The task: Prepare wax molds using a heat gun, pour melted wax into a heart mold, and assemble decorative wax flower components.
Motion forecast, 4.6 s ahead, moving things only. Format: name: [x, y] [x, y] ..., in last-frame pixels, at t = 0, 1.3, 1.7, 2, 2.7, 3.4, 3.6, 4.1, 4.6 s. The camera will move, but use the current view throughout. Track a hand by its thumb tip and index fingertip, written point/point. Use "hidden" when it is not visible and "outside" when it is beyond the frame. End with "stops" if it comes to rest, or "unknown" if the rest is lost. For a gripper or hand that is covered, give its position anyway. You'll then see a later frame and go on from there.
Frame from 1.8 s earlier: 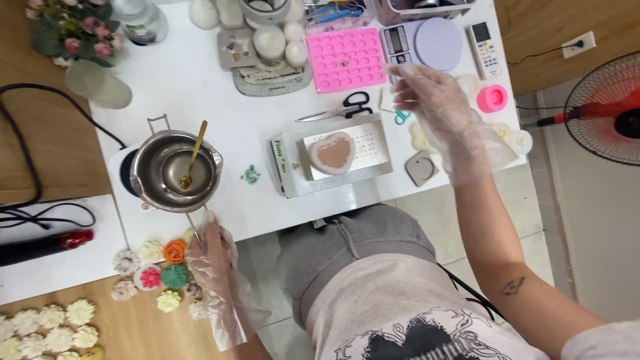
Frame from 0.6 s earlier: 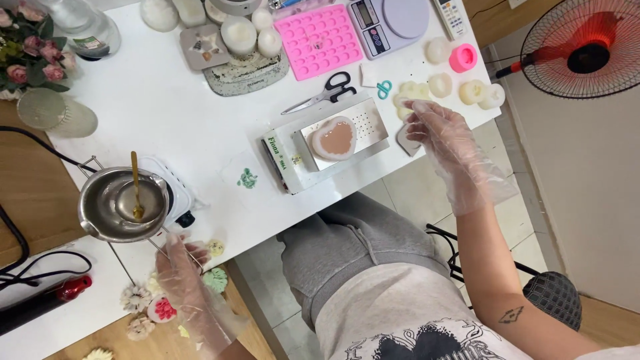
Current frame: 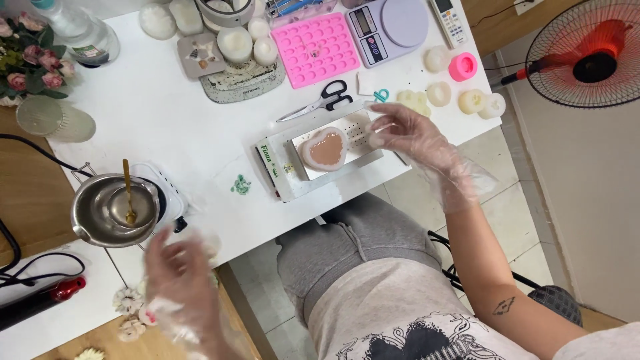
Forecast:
heart-shaped silicone mold: [325, 149] [328, 147] [326, 149] [323, 153] [327, 159] [329, 160] [329, 158] [332, 152] [310, 135]
left hand: [197, 239]/[166, 231] [337, 174]/[292, 132] [339, 175]/[294, 134] [337, 177]/[292, 136] [341, 184]/[302, 141] [343, 184]/[304, 141] [343, 183]/[304, 140] [344, 178]/[303, 136] [325, 163]/[280, 120]
right hand: [379, 139]/[374, 110] [352, 168]/[325, 121] [347, 171]/[323, 121] [351, 172]/[325, 126] [343, 179]/[332, 132] [342, 176]/[331, 131] [343, 176]/[331, 130] [349, 171]/[329, 126] [326, 153]/[305, 108]

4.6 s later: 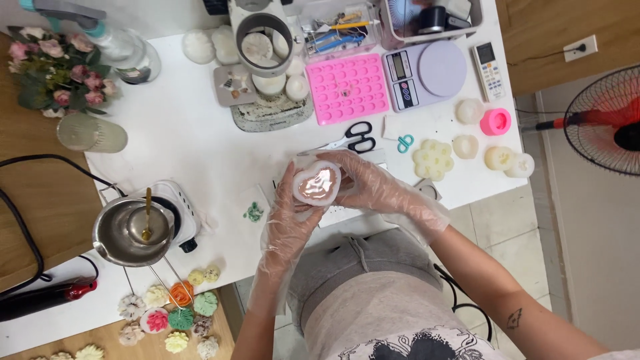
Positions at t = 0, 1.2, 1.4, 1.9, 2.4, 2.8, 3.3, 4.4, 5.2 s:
heart-shaped silicone mold: [317, 184] [196, 94] [191, 89] [179, 70] [179, 64] [180, 66] [182, 64] [182, 66] [176, 54]
left hand: [327, 209]/[291, 161] [226, 123]/[169, 88] [221, 117]/[164, 84] [213, 100]/[155, 70] [213, 93]/[154, 65] [214, 92]/[156, 65] [214, 91]/[158, 66] [215, 95]/[163, 70] [215, 98]/[162, 78]
right hand: [329, 203]/[317, 154] [217, 111]/[194, 74] [212, 106]/[188, 69] [198, 84]/[178, 50] [203, 61]/[175, 45] [209, 64]/[172, 45] [207, 69]/[173, 46] [206, 81]/[173, 42] [221, 95]/[179, 54]

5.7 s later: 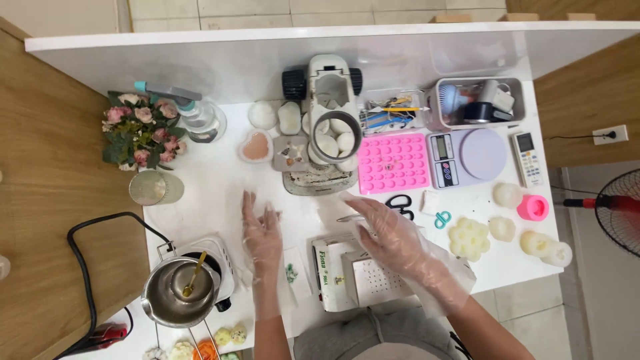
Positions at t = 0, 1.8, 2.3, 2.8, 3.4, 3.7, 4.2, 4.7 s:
round translucent white cup mold: [507, 195] [507, 195] [507, 195] [507, 190] [531, 210] [456, 262] [396, 266] [388, 262]
right hand: [357, 230]/[346, 198] [540, 213]/[541, 199] [532, 206]/[537, 192] [506, 192]/[507, 181] [527, 210]/[519, 197] [458, 253]/[438, 234] [402, 263]/[392, 238] [398, 258]/[395, 239]

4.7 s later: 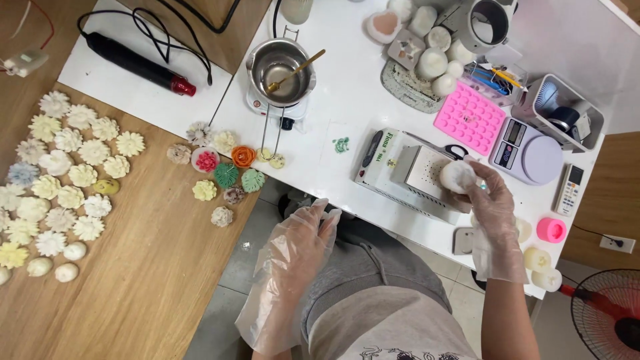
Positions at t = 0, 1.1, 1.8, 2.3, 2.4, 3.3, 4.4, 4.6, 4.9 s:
round translucent white cup mold: [457, 177] [462, 201] stops
translucent silicone flower mold: [205, 160] [205, 160] [208, 166] [206, 170] [205, 171] [367, 210] [412, 193] [383, 173] [338, 158]
pink-red wax flower: [206, 161] [206, 161] [206, 167] [207, 170] [208, 172] [370, 211] [414, 198] [383, 177] [336, 159]
left hand: [332, 221]/[319, 202] [281, 231]/[262, 234] [214, 154]/[174, 176] [207, 176]/[193, 176] [203, 180]/[195, 178] [341, 186]/[342, 183] [384, 164]/[394, 176] [361, 149]/[370, 158] [316, 116]/[347, 160]
right hand: [464, 182]/[467, 170] [483, 167]/[481, 165] [496, 178]/[495, 174] [496, 187]/[499, 182] [497, 188]/[499, 183] [383, 182]/[370, 189] [426, 184]/[410, 200] [399, 157]/[381, 175] [349, 140]/[338, 156]

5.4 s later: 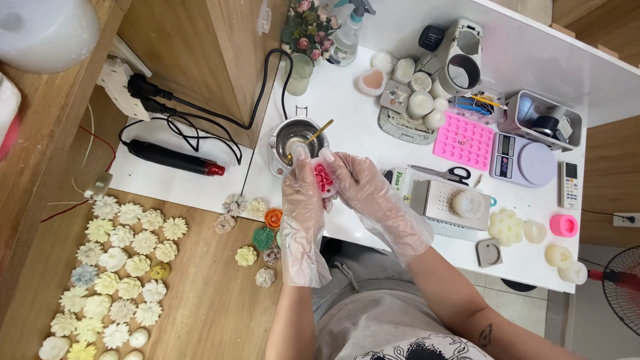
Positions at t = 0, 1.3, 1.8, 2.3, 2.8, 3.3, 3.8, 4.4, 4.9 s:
translucent silicone flower mold: [323, 177] [342, 170] [368, 214] [382, 234] [401, 195] [392, 194] [371, 199] [357, 200] [349, 206]
pink-red wax flower: [323, 178] [339, 171] [366, 213] [352, 239] [317, 196] [317, 192] [326, 188] stops
left hand: [302, 151]/[332, 175] [323, 145]/[345, 171] [358, 190]/[367, 201] [356, 215]/[361, 234] [330, 189]/[320, 193] [328, 188]/[316, 184] [362, 201]/[361, 200] [348, 179]/[354, 193] [350, 203]/[346, 207]
right hand: [328, 157]/[320, 177] [347, 147]/[338, 171] [375, 195]/[362, 212] [379, 215]/[379, 236] [406, 180]/[394, 194] [404, 183]/[392, 192] [383, 188]/[373, 187] [359, 211]/[357, 193] [355, 215]/[357, 201]

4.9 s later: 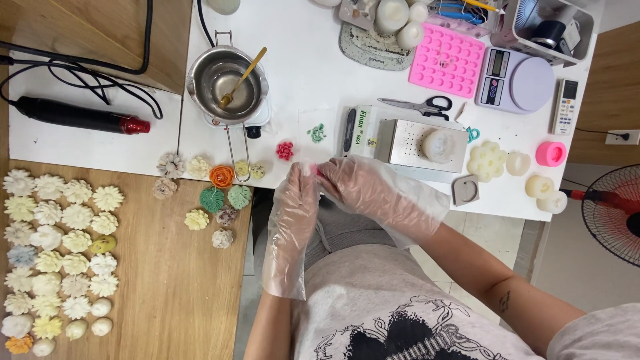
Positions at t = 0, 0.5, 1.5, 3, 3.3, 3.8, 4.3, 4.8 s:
translucent silicone flower mold: [313, 171] [315, 176] [291, 150] [308, 146] [312, 145] [314, 146] [316, 145] [321, 146]
left hand: [312, 169]/[311, 171] [314, 179]/[304, 174] [288, 146]/[295, 145] [314, 153]/[314, 158] [316, 151]/[319, 157] [311, 151]/[316, 161] [307, 146]/[318, 157] [312, 144]/[321, 158]
right hand: [320, 181]/[322, 165] [321, 185]/[323, 178] [311, 148]/[322, 149] [315, 137]/[312, 141] [318, 139]/[319, 148] [320, 135]/[313, 142] [320, 129]/[317, 149] [322, 130]/[333, 151]

